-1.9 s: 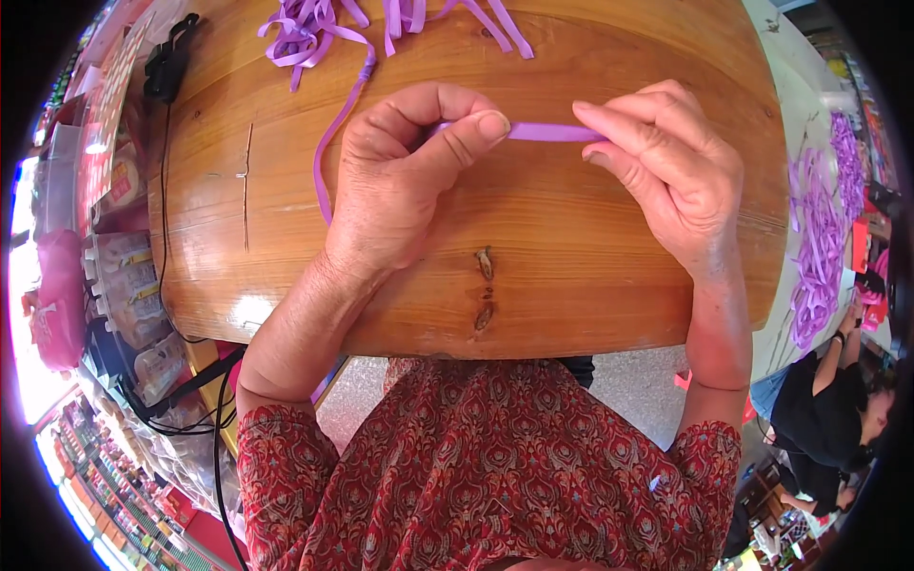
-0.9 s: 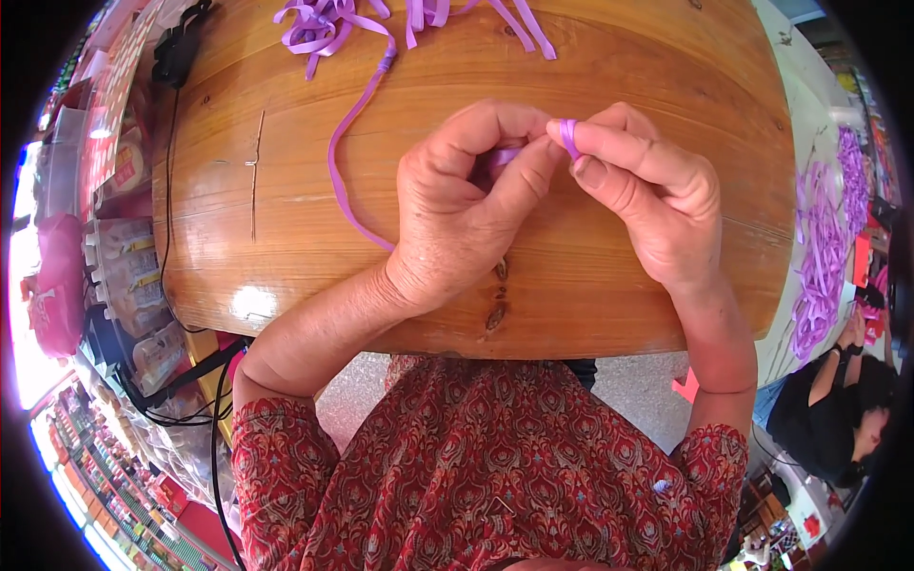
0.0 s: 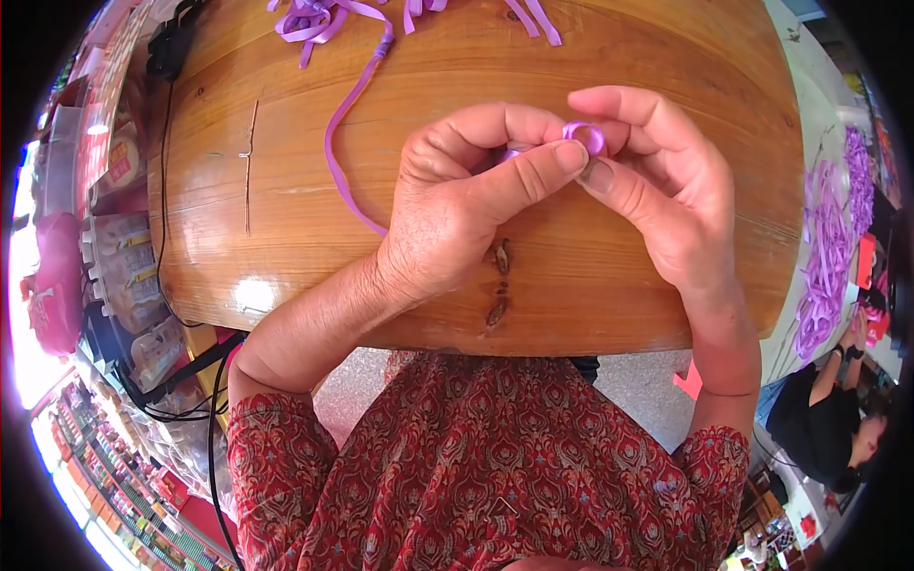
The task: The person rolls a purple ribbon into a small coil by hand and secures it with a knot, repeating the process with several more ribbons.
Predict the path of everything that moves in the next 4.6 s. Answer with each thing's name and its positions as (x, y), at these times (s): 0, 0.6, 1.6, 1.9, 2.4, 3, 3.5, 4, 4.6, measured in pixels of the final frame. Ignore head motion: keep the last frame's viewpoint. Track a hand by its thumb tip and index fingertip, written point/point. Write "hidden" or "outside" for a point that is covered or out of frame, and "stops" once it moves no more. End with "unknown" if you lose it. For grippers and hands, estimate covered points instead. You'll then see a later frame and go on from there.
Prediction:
purple ribbon with plastic clasp: (514, 153) (507, 166) (521, 151) (525, 157) (572, 141) (574, 146) (523, 160) stops
left hand: (566, 155)/(575, 150) (570, 166)/(571, 158) (575, 154)/(562, 148) (577, 169)/(577, 150) (552, 150)/(573, 142) (565, 161)/(578, 150) (564, 179)/(579, 156) (565, 172)/(576, 158) (568, 178)/(579, 164)
right hand: (592, 168)/(583, 117) (602, 191)/(585, 137) (596, 168)/(607, 151) (607, 160)/(603, 153) (607, 162)/(595, 142) (615, 175)/(610, 158) (635, 158)/(633, 142) (649, 144)/(644, 124) (626, 166)/(627, 151)

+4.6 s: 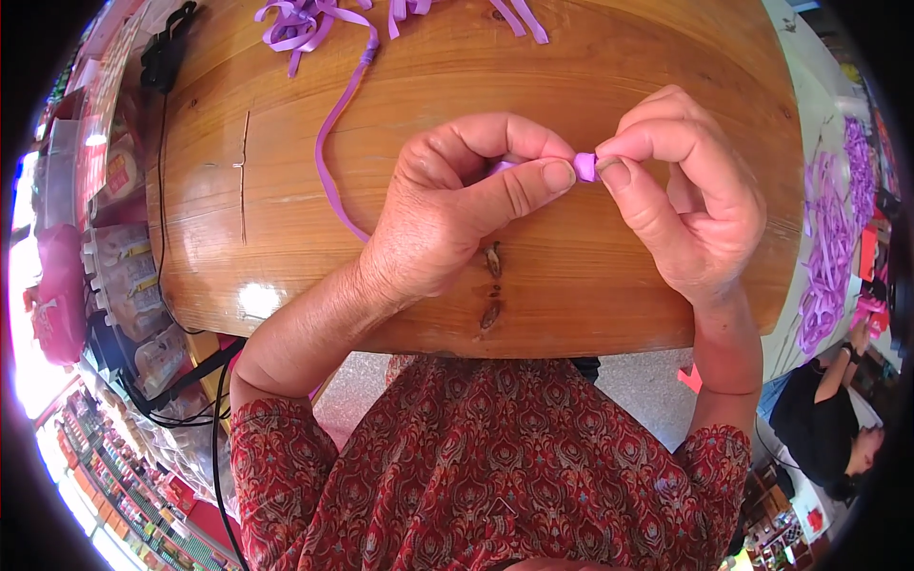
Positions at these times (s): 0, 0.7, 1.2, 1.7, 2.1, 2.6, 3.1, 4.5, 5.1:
purple ribbon with plastic clasp: (506, 166) (506, 166) (510, 155) (512, 151) (506, 149) (510, 151) (511, 147) (510, 156) (505, 156)
left hand: (558, 179)/(569, 164) (559, 175)/(573, 157) (566, 168)/(572, 145) (559, 160)/(571, 155) (555, 155)/(563, 143) (550, 156)/(568, 151) (553, 150)/(567, 149) (558, 160)/(570, 156) (562, 164)/(567, 154)
right hand: (617, 164)/(618, 149) (606, 182)/(611, 118) (603, 169)/(615, 119) (595, 174)/(612, 143) (606, 168)/(602, 157) (601, 175)/(595, 162) (599, 171)/(600, 144) (653, 144)/(635, 123) (610, 179)/(613, 137)

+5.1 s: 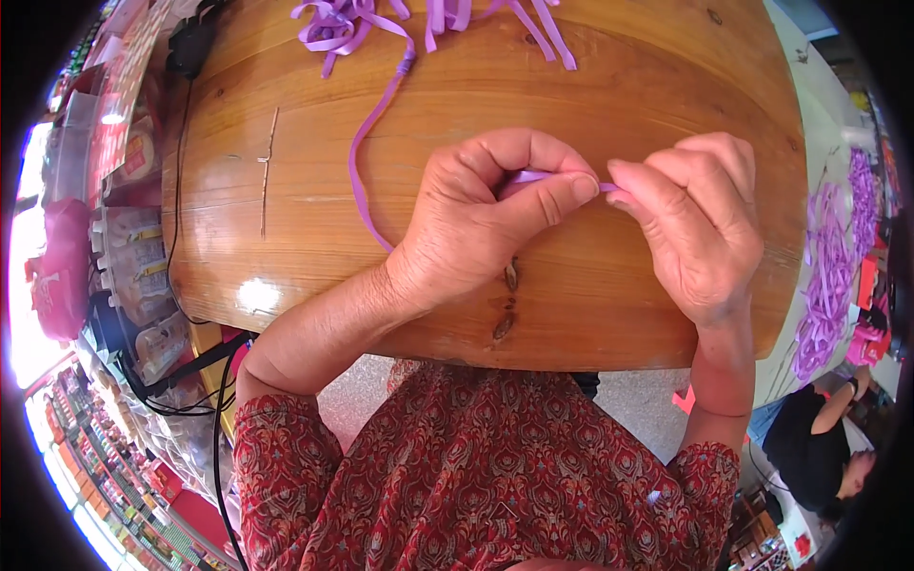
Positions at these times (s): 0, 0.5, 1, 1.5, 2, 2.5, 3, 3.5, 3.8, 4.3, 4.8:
purple ribbon with plastic clasp: (528, 177) (506, 153) (490, 153) (469, 293) (500, 148) (497, 113) (511, 166) (534, 103) (499, 94) (490, 98) (498, 103)
left hand: (581, 188)/(585, 179) (569, 164)/(570, 154) (554, 162)/(557, 148) unknown
right hand: (622, 204)/(629, 166) (621, 178)/(631, 137) (547, 218)/(546, 143) (569, 294)/(565, 288) (698, 187)/(696, 175) (710, 177)/(705, 158) (727, 200)/(729, 174) (731, 179)/(733, 159) (711, 196)/(723, 178) (750, 197)/(762, 173) (702, 225)/(717, 198)

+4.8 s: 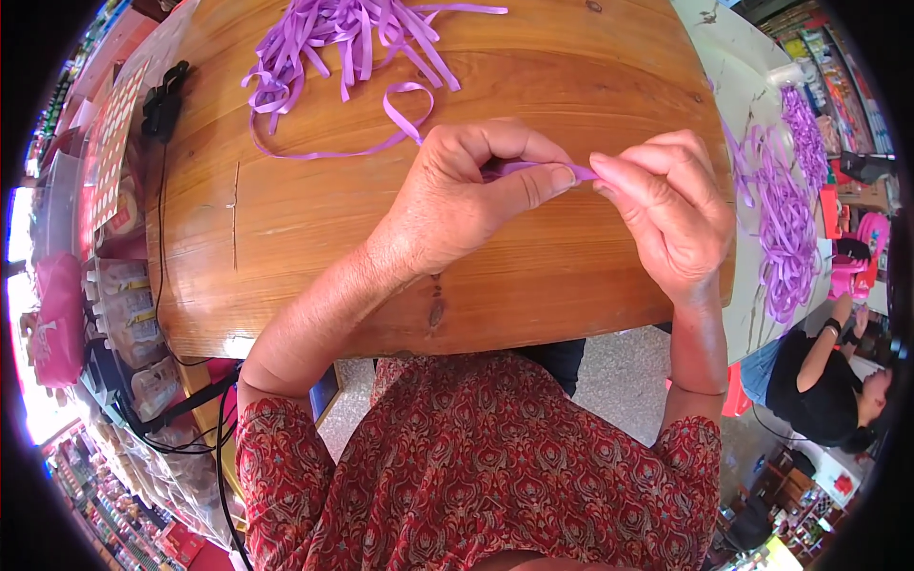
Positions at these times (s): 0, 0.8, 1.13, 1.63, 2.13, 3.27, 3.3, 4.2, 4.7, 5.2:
purple ribbon with plastic clasp: (408, 128) (403, 149) (403, 147) (412, 160) (402, 155) (404, 153) (405, 153) (411, 151) stops
left hand: (564, 175)/(563, 175) (557, 169)/(561, 145) (561, 170)/(560, 155) (563, 169)/(564, 159) (557, 172)/(559, 167) (557, 165)/(551, 159) (558, 164)/(553, 160) (549, 169)/(554, 160) (561, 182)/(565, 166) (545, 163)/(555, 171)
right hand: (605, 187)/(604, 156) (631, 196)/(607, 156) (584, 180)/(580, 137) (580, 183)/(588, 132) (583, 187)/(572, 154) (577, 160)/(576, 157) (578, 160)/(574, 155) (579, 174)/(581, 160) (597, 164)/(598, 153) (599, 157)/(599, 154)

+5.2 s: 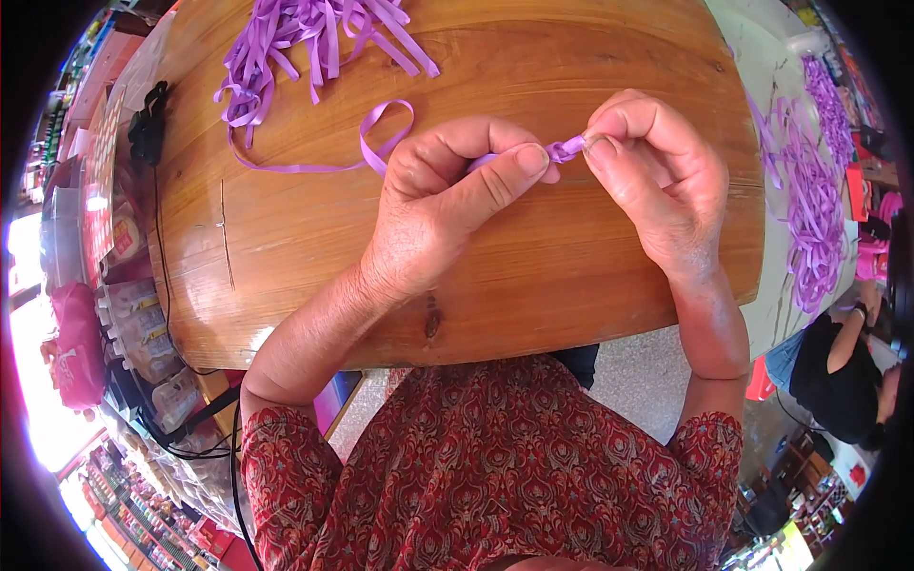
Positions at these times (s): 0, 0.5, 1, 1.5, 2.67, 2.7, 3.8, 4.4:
purple ribbon with plastic clasp: (373, 158) (372, 159) (371, 158) (373, 156) (406, 139) (386, 157) (477, 186) (491, 219)
left hand: (529, 159)/(543, 166) (529, 164)/(544, 170) (532, 169)/(542, 174) (534, 174)/(540, 179) (550, 182)/(543, 165) (540, 168)/(534, 154) (439, 137)/(480, 119) (495, 250)/(499, 199)
right hand: (596, 147)/(595, 143) (579, 180)/(575, 100) (592, 165)/(582, 143) (570, 195)/(562, 140) (716, 84)/(709, 67) (735, 81)/(728, 64) (534, 204)/(537, 139) (541, 234)/(531, 200)

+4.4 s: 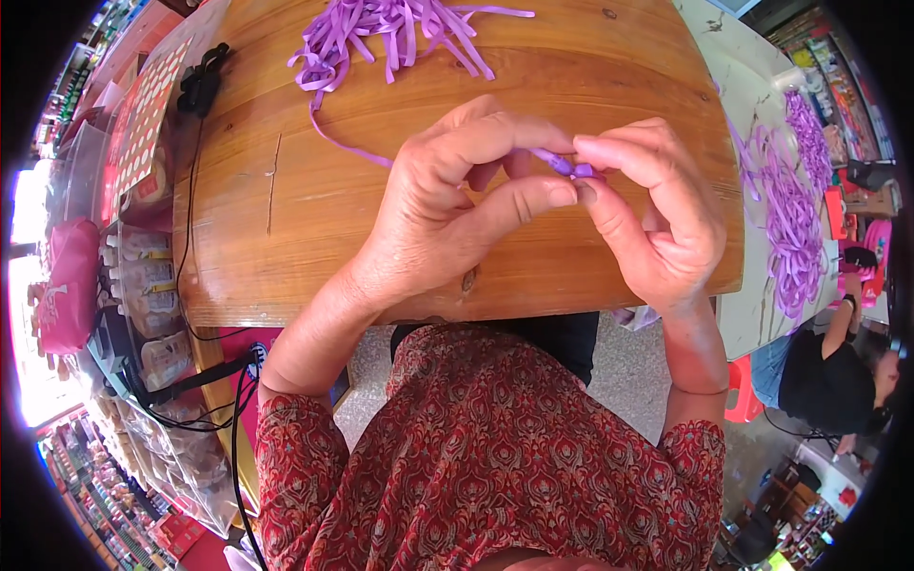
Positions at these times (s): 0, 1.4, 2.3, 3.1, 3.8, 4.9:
purple ribbon with plastic clasp: (557, 163) (495, 105) (543, 171) (495, 217) (500, 217) (487, 185)
left hand: (555, 190)/(565, 149) (264, 150)/(265, 147) (357, 126)/(368, 104) (454, 172)/(474, 175) (473, 182)/(480, 191) (465, 163)/(469, 154)
right hand: (588, 180)/(591, 144) (814, 208)/(812, 197) (791, 168)/(788, 147) (479, 188)/(462, 127) (496, 184)/(485, 156) (495, 172)/(499, 140)

